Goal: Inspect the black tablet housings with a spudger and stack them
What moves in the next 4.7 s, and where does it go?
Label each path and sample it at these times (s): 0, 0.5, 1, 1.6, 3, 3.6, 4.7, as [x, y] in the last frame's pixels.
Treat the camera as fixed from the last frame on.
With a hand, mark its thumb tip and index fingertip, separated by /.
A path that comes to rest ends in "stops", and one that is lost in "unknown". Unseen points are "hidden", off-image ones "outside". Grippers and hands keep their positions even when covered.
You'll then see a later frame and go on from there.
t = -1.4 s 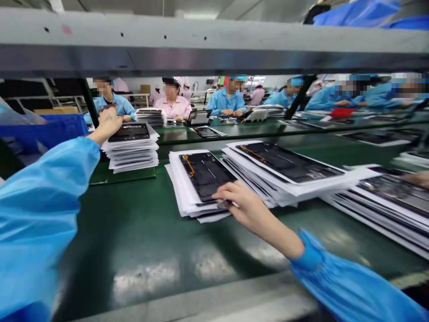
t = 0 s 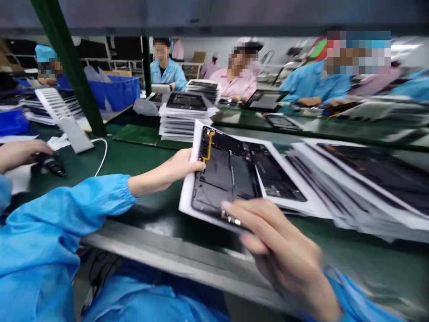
black tablet housing on white sheet: [225, 177] [186, 207] [186, 204] [186, 205] [186, 207] [184, 202] [186, 203]
black spudger: hidden [190, 274] [200, 273] [170, 257] [153, 268] hidden hidden
left hand: [209, 167]/[210, 167] [154, 201]/[158, 194] [155, 229]/[158, 237] [152, 231]/[155, 231] [132, 239]/[148, 228] [135, 238]/[150, 227] [154, 243]/[161, 214]
right hand: [242, 238]/[221, 213] [173, 257]/[162, 247] [186, 248]/[169, 233] [164, 237]/[157, 243] [160, 248]/[149, 234] [161, 234]/[156, 215] [157, 241]/[151, 237]

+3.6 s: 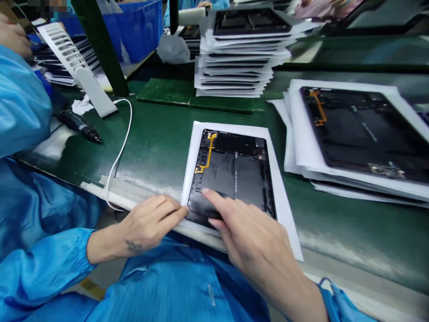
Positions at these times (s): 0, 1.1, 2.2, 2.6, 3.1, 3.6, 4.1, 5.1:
black tablet housing on white sheet: [233, 177] [223, 176] [232, 182] stops
black spudger: hidden hidden [265, 277] [231, 293] [249, 236] [232, 240] [272, 259] [303, 277]
left hand: [176, 213]/[191, 203] [195, 218]/[203, 188] [175, 217]/[190, 210] [180, 219]/[192, 213] [187, 224]/[201, 213] [183, 225]/[193, 216] [195, 220]/[202, 214] [206, 163]/[200, 147]
right hand: [212, 217]/[201, 193] [201, 219]/[192, 212] [253, 275]/[212, 232] [210, 241]/[202, 227] [218, 221]/[207, 220] [203, 220]/[193, 221] [235, 230]/[223, 231] [252, 239]/[240, 236]

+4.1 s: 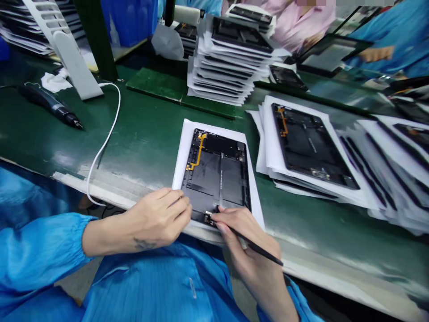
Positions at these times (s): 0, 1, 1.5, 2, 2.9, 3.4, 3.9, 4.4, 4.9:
black tablet housing on white sheet: [218, 177] [217, 179] [257, 34] [254, 33] [249, 31] stops
black tablet housing on white sheet: [311, 144] [311, 144] [311, 144] [311, 144] [311, 136] [291, 138] [216, 182] [220, 187] [218, 183]
black spudger: [251, 244] [273, 256] hidden hidden [329, 167] [324, 210] [315, 300] [230, 278] [248, 275]
left hand: [186, 214]/[191, 208] [198, 160]/[191, 145] outside unknown
right hand: [221, 222]/[211, 222] [235, 229]/[226, 226] unknown

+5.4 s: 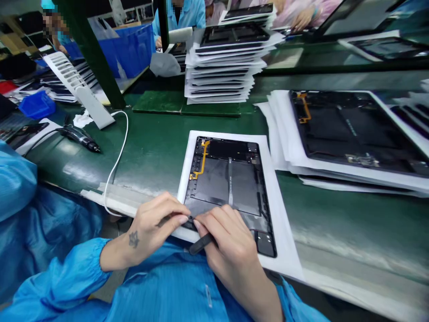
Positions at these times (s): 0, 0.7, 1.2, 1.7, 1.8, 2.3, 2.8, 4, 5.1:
black tablet housing on white sheet: [228, 186] [229, 187] [229, 189] [223, 188] [222, 188] [217, 186] [212, 183] [211, 183] [217, 188]
black spudger: [201, 243] [202, 251] [191, 254] [201, 253] [210, 238] hidden hidden hidden [250, 313]
left hand: [185, 215]/[190, 213] [183, 211]/[186, 216] [177, 217]/[184, 212] [173, 230]/[183, 217] [175, 233]/[185, 219] [186, 220]/[197, 202] [184, 224]/[194, 201] [184, 224]/[192, 201] [175, 224]/[189, 218]
right hand: [203, 220]/[195, 229] [205, 223]/[191, 216] [202, 229]/[186, 218] [191, 251]/[191, 213] [202, 246]/[199, 204] [217, 220]/[200, 214] [209, 223]/[187, 214] [194, 226]/[189, 223] [225, 252]/[210, 239]

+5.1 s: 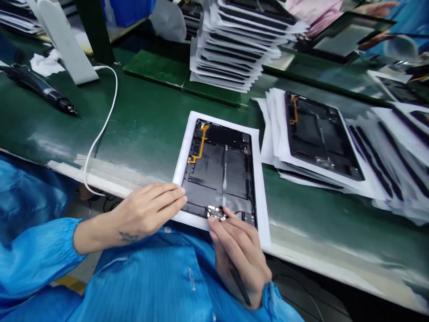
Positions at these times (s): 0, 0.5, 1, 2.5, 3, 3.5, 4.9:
black tablet housing on white sheet: [220, 173] [221, 170] [221, 172] [219, 170] [259, 15] hidden outside
black tablet housing on white sheet: [320, 134] [320, 134] [320, 134] [320, 134] [320, 134] [320, 134] [309, 145]
black spudger: [238, 282] [234, 222] [230, 228] [277, 258] [333, 209] [377, 170] outside
left hand: [172, 206]/[186, 200] [182, 214]/[195, 201] [175, 207]/[187, 199] [195, 157]/[186, 140] outside unknown
right hand: [215, 231]/[207, 221] [202, 204]/[193, 205] [202, 210]/[192, 212] [236, 224]/[225, 222] unknown

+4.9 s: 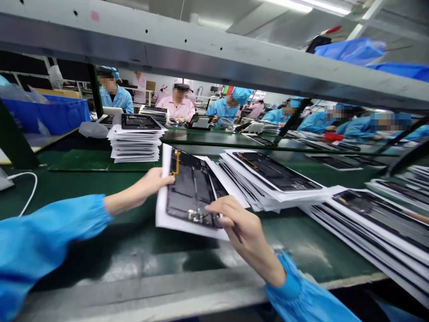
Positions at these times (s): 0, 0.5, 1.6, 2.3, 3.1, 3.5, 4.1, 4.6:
black tablet housing on white sheet: [192, 190] [146, 235] [145, 232] [145, 235] [145, 237] [144, 235] [148, 228] [149, 227]
black spudger: [231, 231] outside outside [115, 315] outside [119, 309] [127, 279] hidden
right hand: [219, 218]/[205, 216] [133, 312]/[116, 310] [120, 291]/[103, 290] [113, 283]/[106, 304] [107, 305]/[97, 291] outside/[107, 274] [124, 283]/[101, 283] [121, 285]/[99, 284]

